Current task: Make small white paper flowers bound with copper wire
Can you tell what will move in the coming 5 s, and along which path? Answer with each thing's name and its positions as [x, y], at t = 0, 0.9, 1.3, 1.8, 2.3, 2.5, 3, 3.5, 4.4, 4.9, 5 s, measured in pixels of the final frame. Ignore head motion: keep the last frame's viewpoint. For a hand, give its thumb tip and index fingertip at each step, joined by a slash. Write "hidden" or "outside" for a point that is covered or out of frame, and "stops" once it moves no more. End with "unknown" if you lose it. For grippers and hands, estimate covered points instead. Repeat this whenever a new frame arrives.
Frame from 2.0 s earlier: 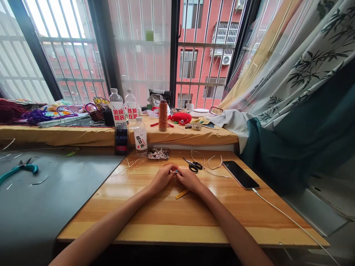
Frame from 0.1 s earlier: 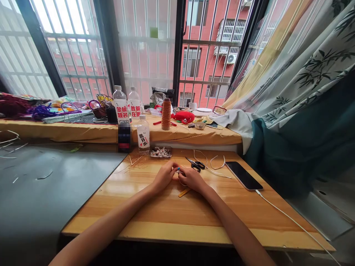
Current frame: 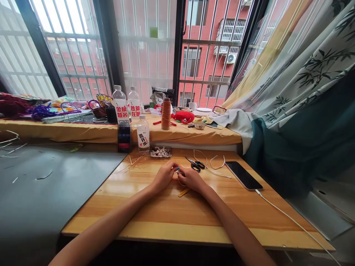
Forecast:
white paper cord: [179, 172] [179, 173] [179, 173] [182, 173] [183, 175] [190, 175] [190, 175] [185, 178] stops
right hand: [180, 174]/[179, 176] [179, 170]/[180, 177] [179, 170]/[182, 176] [179, 169]/[184, 173] [180, 170]/[184, 174] [183, 168]/[187, 173] [183, 170]/[186, 173] [179, 170]/[183, 174] stops

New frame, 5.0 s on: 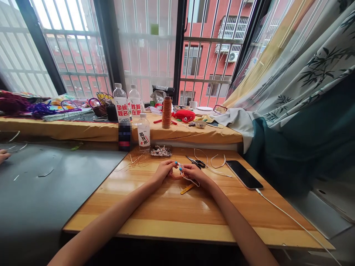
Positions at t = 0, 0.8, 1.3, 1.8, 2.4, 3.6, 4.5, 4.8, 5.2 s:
white paper cord: [187, 178] [186, 180] [184, 182] [185, 177] [183, 170] [181, 173] [181, 173] [182, 172] [181, 168]
left hand: [177, 162]/[177, 167] [179, 164]/[179, 167] [176, 160]/[176, 162] [171, 156]/[177, 160] [171, 156]/[180, 161] [173, 156]/[183, 169] [174, 156]/[183, 170] [179, 164]/[183, 171] [180, 169]/[184, 170]
right hand: [180, 169]/[182, 173] [179, 168]/[181, 173] [182, 166]/[181, 167] [187, 161]/[184, 161] [185, 163]/[184, 162] [184, 168]/[182, 168] [183, 169]/[181, 170] [184, 167]/[183, 169] [185, 164]/[183, 165]

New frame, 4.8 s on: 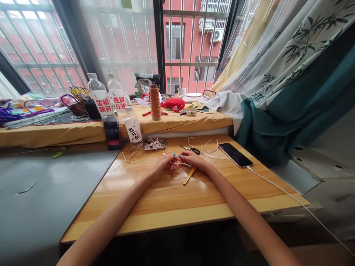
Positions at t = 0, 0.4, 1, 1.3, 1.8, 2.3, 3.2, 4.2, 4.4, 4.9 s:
white paper cord: [179, 162] [177, 158] [176, 160] [175, 161] [176, 155] [172, 154] [175, 160] [179, 163] [179, 164] [176, 170]
left hand: [175, 155]/[180, 160] [176, 160]/[181, 160] [178, 160]/[181, 161] [178, 160]/[181, 162] [171, 156]/[175, 150] [169, 150]/[171, 149] [174, 155]/[174, 153] [175, 156]/[176, 156] [175, 156]/[176, 156] [173, 154]/[172, 155]

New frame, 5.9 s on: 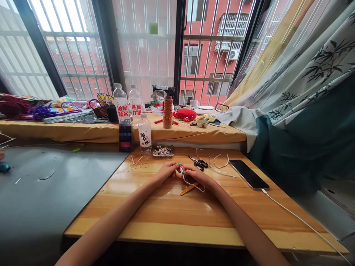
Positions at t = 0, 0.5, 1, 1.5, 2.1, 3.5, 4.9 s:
white paper cord: [186, 181] [180, 177] [173, 159] [177, 159] [177, 160] [183, 164] [184, 158]
left hand: [181, 164]/[181, 170] [178, 163]/[177, 166] [167, 155]/[166, 158] [169, 156]/[167, 159] [169, 157]/[168, 160] [178, 164]/[177, 164] [177, 163]/[176, 167]
right hand: [185, 174]/[184, 175] [180, 173]/[179, 175] [183, 166]/[184, 171] [189, 159]/[189, 163] [190, 161]/[192, 159] [187, 162]/[186, 167] [190, 157]/[189, 160]

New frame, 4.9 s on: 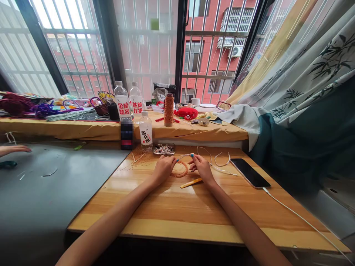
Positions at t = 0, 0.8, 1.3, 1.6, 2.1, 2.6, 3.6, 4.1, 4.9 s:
white paper cord: [185, 156] [189, 162] [186, 165] [185, 168] [184, 171] [184, 175] [183, 169] stops
left hand: [178, 161]/[177, 165] [185, 172]/[189, 172] [183, 172]/[187, 168] [184, 172]/[189, 169] [184, 172]/[188, 168] [183, 165]/[183, 166] [180, 161]/[178, 161] stops
right hand: [191, 156]/[190, 158] [187, 159]/[187, 161] [185, 163]/[184, 164] [187, 162]/[184, 162] [186, 163]/[185, 160] [183, 165]/[184, 163] [181, 167]/[179, 168] stops

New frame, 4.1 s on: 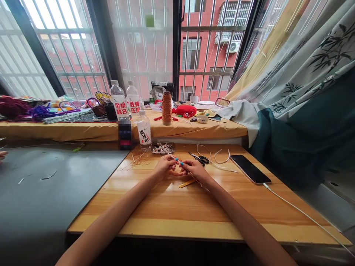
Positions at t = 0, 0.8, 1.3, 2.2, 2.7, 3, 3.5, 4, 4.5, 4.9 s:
white paper cord: [181, 166] [183, 167] [184, 176] [187, 154] [186, 156] [186, 156] [182, 165] [181, 161] [179, 170] [181, 170]
left hand: [179, 160]/[178, 160] [179, 160]/[178, 162] [179, 158]/[177, 162] [183, 165]/[185, 164] [182, 165]/[185, 165] [182, 166]/[184, 162] [182, 167]/[185, 163] [181, 158]/[181, 159] [179, 159]/[181, 157] [179, 159]/[179, 158]
right hand: [180, 164]/[180, 167] [180, 165]/[179, 167] [180, 165]/[178, 164] [185, 159]/[181, 158] [184, 161]/[184, 162] [185, 163]/[186, 164] [184, 165]/[187, 167] [183, 159]/[177, 160] [181, 162]/[177, 163] [181, 162]/[178, 165]

